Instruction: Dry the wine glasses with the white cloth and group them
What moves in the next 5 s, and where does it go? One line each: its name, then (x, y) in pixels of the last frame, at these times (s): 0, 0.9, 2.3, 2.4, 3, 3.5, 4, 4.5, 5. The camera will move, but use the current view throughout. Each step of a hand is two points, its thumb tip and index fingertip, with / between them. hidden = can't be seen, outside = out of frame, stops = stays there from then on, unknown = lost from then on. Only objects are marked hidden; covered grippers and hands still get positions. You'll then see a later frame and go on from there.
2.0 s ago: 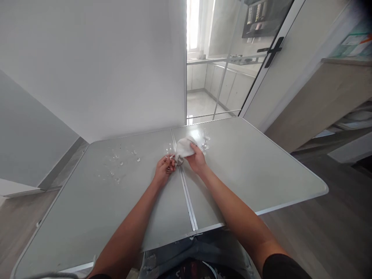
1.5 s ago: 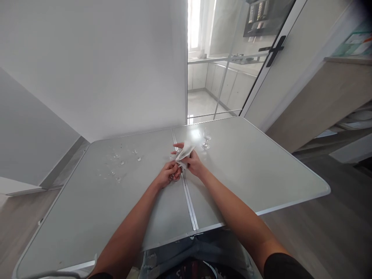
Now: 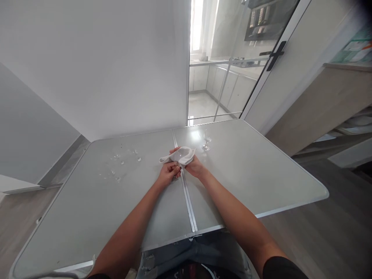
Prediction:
right hand: (180, 161)/(176, 150) (177, 160)/(174, 153) (178, 159)/(183, 145) (175, 162)/(184, 144) (177, 160)/(177, 146) (185, 168)/(181, 148) (181, 158)/(182, 151) (177, 161)/(179, 150) (182, 160)/(181, 152)

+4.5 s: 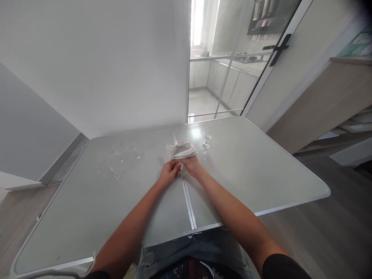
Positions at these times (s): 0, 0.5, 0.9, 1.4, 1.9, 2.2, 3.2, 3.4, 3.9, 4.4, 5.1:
white cloth: (183, 152) (184, 153) (185, 149) (175, 154) (172, 164) (172, 165) (171, 166) (171, 166) (172, 168) (174, 167) (177, 157)
clear wine glass: (180, 157) (181, 159) (181, 157) (173, 158) (168, 157) (167, 157) (166, 157) (166, 156) (167, 156) (169, 156) (165, 154)
left hand: (181, 163)/(180, 169) (176, 165)/(175, 173) (181, 162)/(182, 167) (173, 157)/(171, 157) (158, 154)/(166, 149) (164, 154)/(165, 149) (158, 153)/(163, 149) (161, 154)/(162, 149) (161, 154)/(163, 149) (167, 154)/(169, 151) (170, 157)/(157, 151)
right hand: (176, 159)/(179, 148) (181, 158)/(180, 150) (184, 148)/(183, 146) (170, 157)/(168, 155) (168, 165)/(166, 161) (166, 167)/(167, 162) unknown

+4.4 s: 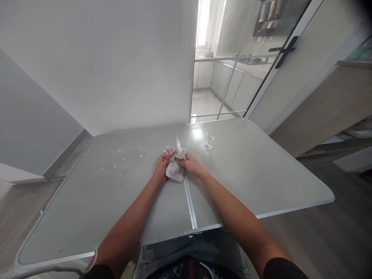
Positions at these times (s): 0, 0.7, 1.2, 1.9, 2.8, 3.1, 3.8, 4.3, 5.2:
white cloth: (176, 166) (180, 157) (180, 155) (181, 156) (181, 154) (183, 154) (181, 154) (181, 154) (180, 166)
left hand: (170, 154)/(172, 150) (173, 156)/(160, 150) (170, 155)/(159, 150) (172, 157)/(162, 150) (171, 156)/(160, 150) (174, 158)/(163, 151) (171, 156)/(159, 150) (172, 156)/(161, 150) (172, 156)/(162, 148)
right hand: (176, 158)/(175, 158) (183, 151)/(180, 148) (183, 151)/(180, 149) (182, 149)/(179, 148) (182, 150)/(179, 148) (183, 149)/(179, 148) (183, 149)/(180, 148) (183, 149)/(180, 148) (172, 159)/(172, 156)

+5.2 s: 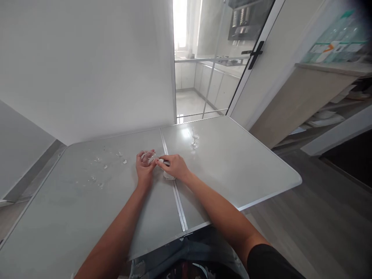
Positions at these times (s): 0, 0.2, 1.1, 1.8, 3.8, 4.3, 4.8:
white cloth: (167, 170) (167, 169) (215, 159) (211, 156) (128, 169) (155, 169) (168, 160)
clear wine glass: (152, 159) (152, 158) (229, 135) (211, 138) stops
clear wine glass: (121, 156) (121, 156) (121, 156) (121, 156) (121, 163) (148, 151) (148, 158)
left hand: (158, 160)/(146, 153) (157, 161)/(147, 152) (155, 159)/(151, 155) (155, 158)/(154, 155) unknown
right hand: (157, 163)/(157, 160) (159, 165)/(159, 160) (228, 132)/(220, 137) (209, 140)/(208, 141) (117, 161)/(113, 155) (152, 153)/(154, 154) (176, 147)/(175, 145)

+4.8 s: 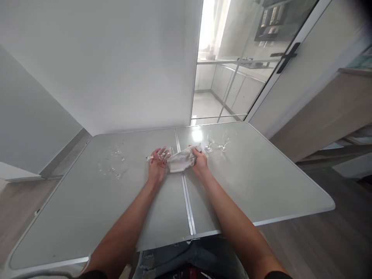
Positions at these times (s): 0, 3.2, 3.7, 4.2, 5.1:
white cloth: (182, 160) (171, 160) (175, 160) (180, 160) (175, 158)
clear wine glass: (162, 155) (167, 159) (170, 160) (174, 160) (167, 157)
right hand: (192, 147)/(190, 146) (172, 171)/(169, 150) unknown

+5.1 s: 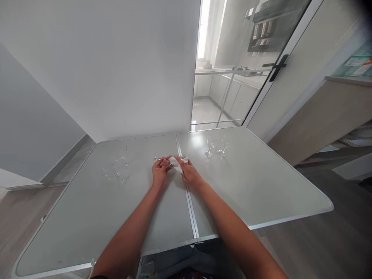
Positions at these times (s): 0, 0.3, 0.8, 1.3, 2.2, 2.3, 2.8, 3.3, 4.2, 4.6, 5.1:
white cloth: (177, 163) (178, 164) (178, 163) (180, 164) (190, 157) (194, 156) (198, 156) (193, 156) (181, 161) (185, 168) (185, 163)
clear wine glass: (170, 162) (170, 163) (171, 163) (172, 163) (180, 161) (184, 160) (187, 163) (178, 161) (180, 167) (182, 170) (184, 168)
left hand: (166, 159)/(167, 160) (167, 160)/(167, 159) (168, 161)/(168, 160) (169, 162)/(170, 161) (173, 166)/(175, 158) (176, 172)/(180, 158) (175, 167)/(185, 174) (177, 166)/(179, 172) (184, 173)/(182, 180) (183, 178)/(180, 184) (188, 177)/(185, 182)
right hand: (182, 173)/(175, 156) (181, 172)/(176, 155) (181, 172)/(177, 154) (182, 170)/(179, 153) (191, 156)/(191, 148) (197, 153)/(197, 147) (196, 155)/(195, 150) (195, 155)/(194, 153) (189, 161)/(188, 158) (192, 170)/(188, 158) (191, 164)/(191, 156)

